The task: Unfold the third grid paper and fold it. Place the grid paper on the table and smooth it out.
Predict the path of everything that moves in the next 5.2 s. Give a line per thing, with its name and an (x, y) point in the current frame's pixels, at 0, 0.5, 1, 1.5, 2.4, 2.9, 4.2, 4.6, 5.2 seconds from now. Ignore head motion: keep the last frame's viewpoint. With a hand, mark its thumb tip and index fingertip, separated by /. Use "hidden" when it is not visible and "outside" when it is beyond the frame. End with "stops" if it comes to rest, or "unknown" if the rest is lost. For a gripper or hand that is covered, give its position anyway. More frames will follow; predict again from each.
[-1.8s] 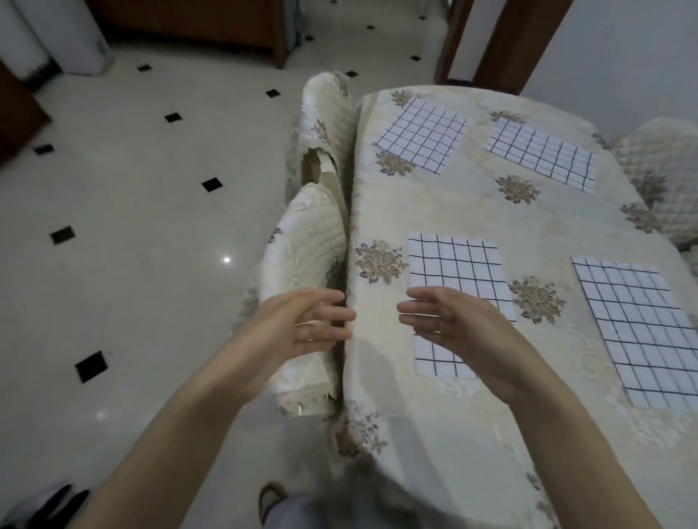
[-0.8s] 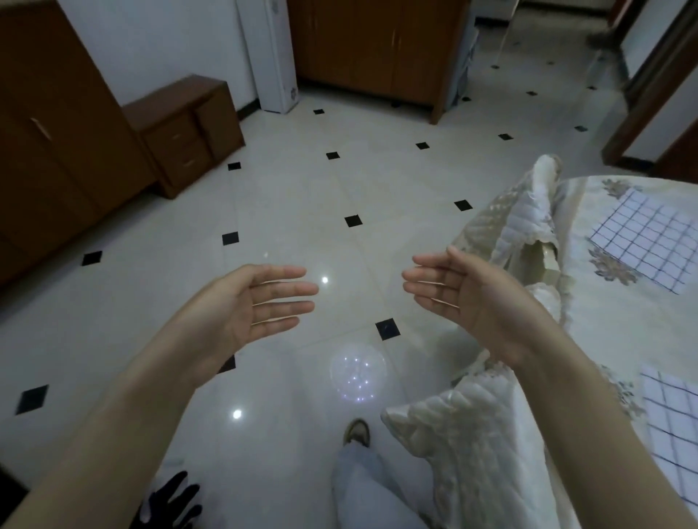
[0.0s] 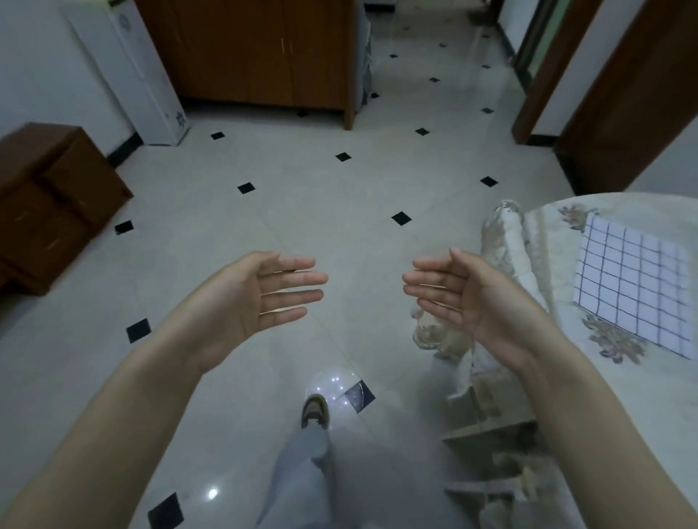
left hand: (278, 256)/(315, 266) (330, 104)/(351, 119) (423, 57)/(437, 69) (521, 34)/(531, 45) (642, 37)/(643, 51) outside outside outside outside
right hand: (448, 251)/(414, 267) (433, 119)/(407, 130) (500, 81)/(479, 89) (588, 63)/(566, 70) (675, 70)/(657, 73) outside outside outside outside

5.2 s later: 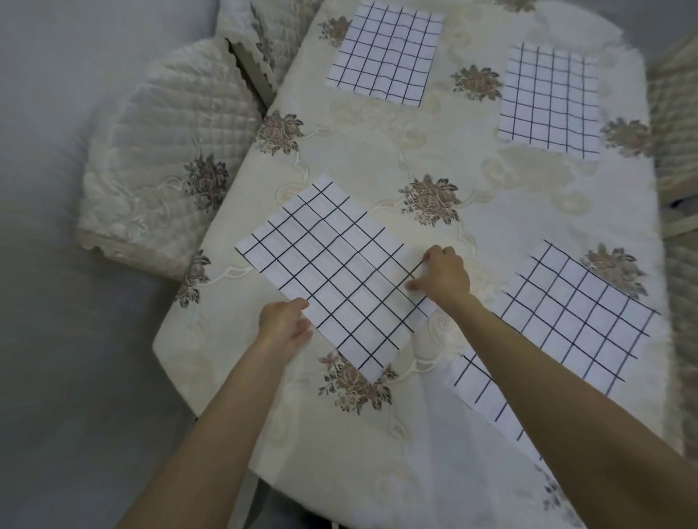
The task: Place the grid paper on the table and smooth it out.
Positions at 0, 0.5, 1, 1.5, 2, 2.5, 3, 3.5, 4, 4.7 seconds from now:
left hand: (308, 304)/(304, 307) (308, 300)/(307, 307) (298, 268)/(296, 269) (286, 249)/(285, 247) (274, 233)/(272, 229) (279, 233)/(277, 229) (282, 230)/(278, 228) (281, 232)/(275, 229) (278, 214)/(270, 221) (460, 291)/(447, 283)
right hand: (405, 285)/(428, 259) (416, 261)/(423, 271) (410, 302)/(417, 315) (383, 316)/(388, 328) (368, 304)/(367, 315) (373, 308)/(371, 318) (373, 307)/(371, 317) (372, 307)/(370, 317) (428, 316)/(420, 328) (629, 380)/(613, 377)

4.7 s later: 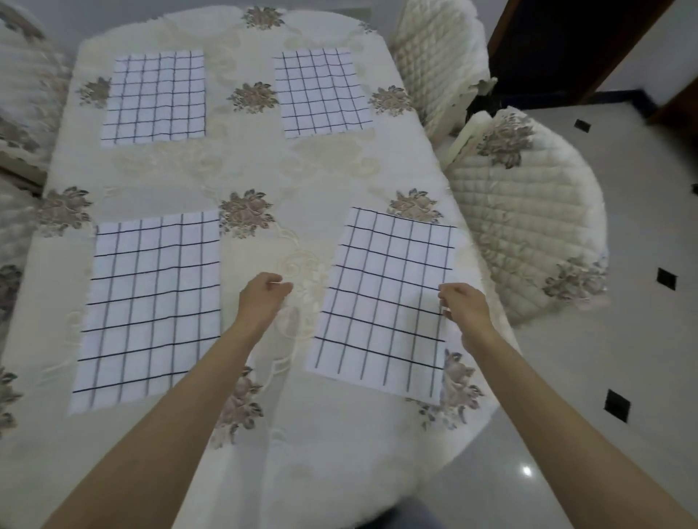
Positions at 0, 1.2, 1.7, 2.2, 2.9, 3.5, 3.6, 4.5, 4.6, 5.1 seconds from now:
white grid paper: (387, 301) (387, 301) (353, 292) (374, 265) (373, 275) (365, 267) stops
left hand: (289, 283)/(281, 280) (341, 321)/(325, 296) unknown
right hand: (444, 290)/(436, 293) (443, 334)/(426, 321) (408, 238)/(413, 244) (420, 202)/(415, 204) (428, 276)/(428, 277) (418, 271)/(423, 267) (416, 270)/(421, 267) (427, 276)/(427, 273) (431, 265)/(435, 260) (368, 234)/(375, 226)

